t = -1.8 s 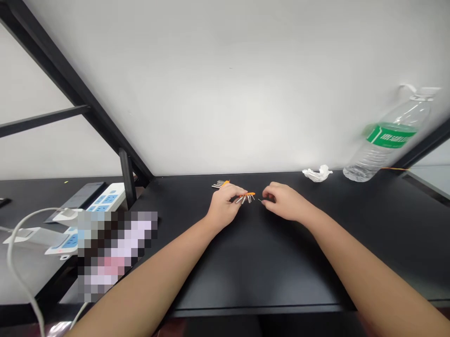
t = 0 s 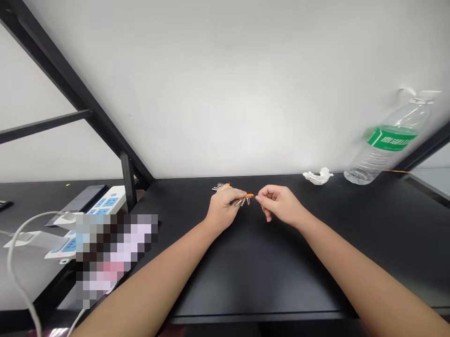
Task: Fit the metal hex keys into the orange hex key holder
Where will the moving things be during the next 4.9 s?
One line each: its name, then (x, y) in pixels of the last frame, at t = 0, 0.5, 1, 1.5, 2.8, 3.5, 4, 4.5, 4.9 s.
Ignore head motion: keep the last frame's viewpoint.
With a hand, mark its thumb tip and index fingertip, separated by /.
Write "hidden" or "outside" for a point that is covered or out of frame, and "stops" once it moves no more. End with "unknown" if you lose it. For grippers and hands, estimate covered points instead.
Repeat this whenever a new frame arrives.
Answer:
thin metal hex key: hidden (273, 195) (259, 201) (257, 198) (257, 199) (256, 197) (254, 198) (256, 195) (256, 194)
right hand: (256, 198)/(260, 203) (275, 201)/(273, 194) (266, 208)/(264, 207) (263, 205)/(263, 206) (260, 201)/(261, 203) (260, 199)/(258, 203) (259, 201)/(255, 205) (262, 201)/(261, 204) (265, 199)/(265, 203)

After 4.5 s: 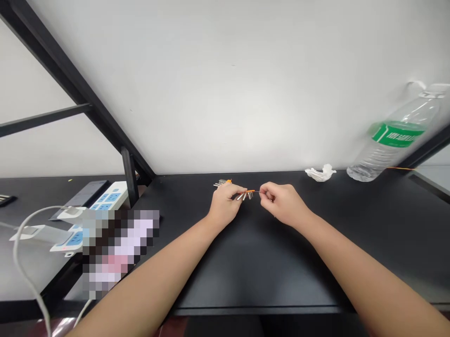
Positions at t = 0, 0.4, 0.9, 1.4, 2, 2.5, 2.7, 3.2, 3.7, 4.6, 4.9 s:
orange hex key holder with keys: (249, 192) (247, 191) (247, 191) (248, 192) (253, 193) (249, 191) (250, 191) (250, 191) (249, 193) (251, 196) (251, 204)
left hand: (245, 193)/(249, 194) (241, 193)/(247, 194) (243, 193)/(247, 194) (244, 193)/(248, 196) (247, 195)/(250, 195) (244, 192)/(247, 192) (245, 193)/(248, 192) (245, 192)/(248, 192) (248, 193)/(250, 194) (245, 193)/(252, 184) (247, 199)/(255, 197)
right hand: (264, 196)/(263, 199) (267, 195)/(267, 199) (268, 194)/(268, 198) (267, 194)/(267, 198) (259, 194)/(264, 199) (264, 194)/(258, 195) (264, 193)/(259, 197) (264, 194)/(259, 198) (256, 191)/(255, 199) (250, 195)/(258, 207) (249, 200)/(254, 209)

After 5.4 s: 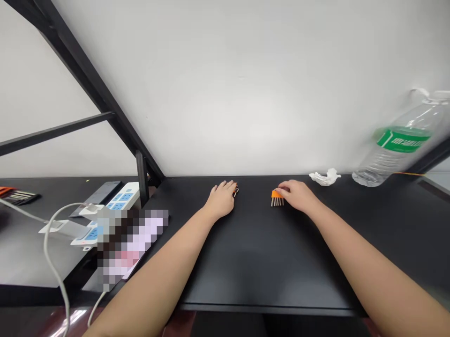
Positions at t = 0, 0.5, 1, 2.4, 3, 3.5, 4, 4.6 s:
orange hex key holder with keys: (235, 190) (237, 197) (249, 193) (246, 197) stops
largest metal hex key: hidden hidden (259, 192) (264, 200) (264, 212) stops
large metal hex key: hidden hidden hidden (268, 213) (266, 224) (275, 198) (263, 207) (265, 211)
left hand: (230, 195)/(237, 185) (242, 205)/(239, 196) (255, 199)/(252, 199) (253, 202)/(249, 201) (256, 202)/(252, 202) (254, 199)/(249, 198) (256, 202)/(251, 201) (251, 203)/(248, 203)
right hand: (278, 190)/(277, 191) (284, 194)/(277, 192) (257, 202)/(256, 202) (274, 201)/(273, 200) (270, 214)/(267, 218) (286, 202)/(287, 202) (272, 211)/(268, 211) (274, 205)/(272, 204)

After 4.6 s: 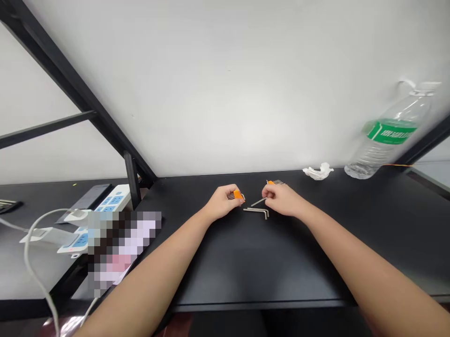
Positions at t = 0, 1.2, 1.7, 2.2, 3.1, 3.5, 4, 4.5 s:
orange hex key holder with keys: (238, 195) (240, 197) (240, 196) (244, 199) (240, 199) (244, 201) stops
small metal hex key: hidden hidden hidden (250, 198) (258, 204) hidden hidden hidden
left hand: (245, 202)/(241, 201) (247, 201)/(242, 203) (247, 200)/(242, 202) (254, 206)/(246, 207) (246, 204)/(242, 205) (249, 208)/(244, 208) stops
right hand: (267, 202)/(265, 201) (271, 203)/(274, 205) (264, 212)/(261, 212) (249, 203)/(248, 201) (269, 206)/(266, 207) (255, 201)/(253, 200) (249, 202)/(248, 202) (253, 206)/(248, 202)

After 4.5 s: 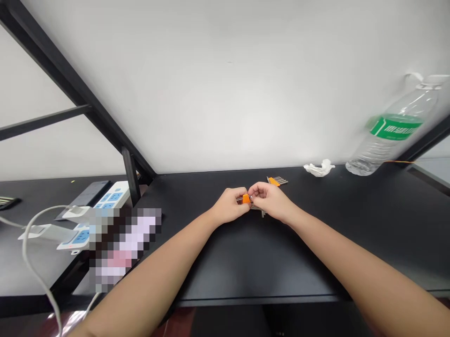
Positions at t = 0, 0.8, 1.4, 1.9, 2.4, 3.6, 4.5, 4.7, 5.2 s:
orange hex key holder with keys: (246, 198) (241, 194) (243, 195) (247, 198) (243, 195) (245, 192) (242, 194) (246, 196) (237, 189)
large metal hex key: (257, 206) (257, 206) (257, 206) (257, 206) (257, 206) (254, 207) (254, 192) hidden hidden
left hand: (250, 205)/(246, 205) (247, 200)/(243, 201) (249, 201)/(243, 202) (252, 205)/(246, 205) (249, 202)/(244, 203) (252, 198)/(248, 196) (246, 195)/(248, 195) (249, 197)/(248, 199) (243, 189)/(240, 191)
right hand: (254, 202)/(249, 198) (272, 205)/(270, 206) (264, 204)/(265, 204) (258, 197)/(255, 195) (277, 198)/(272, 198) (264, 210)/(264, 213) (263, 192)/(254, 195) (258, 194)/(250, 198) (264, 207)/(263, 211)

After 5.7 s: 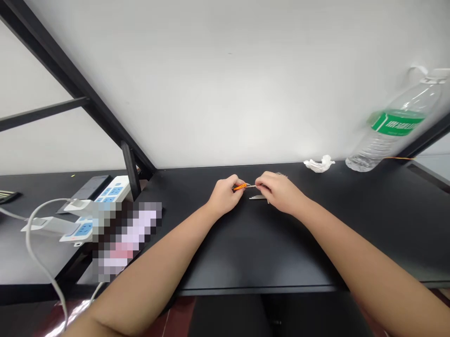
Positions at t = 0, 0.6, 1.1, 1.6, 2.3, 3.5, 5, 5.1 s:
medium metal hex key: (257, 198) (257, 198) (257, 198) (255, 199) (251, 186) hidden hidden hidden
right hand: (262, 186)/(257, 190) (256, 190)/(249, 194) (252, 189)/(248, 191) (266, 200)/(265, 202) (261, 191)/(262, 195) (269, 199)/(267, 202) (271, 198)/(271, 201) (270, 197)/(271, 200)

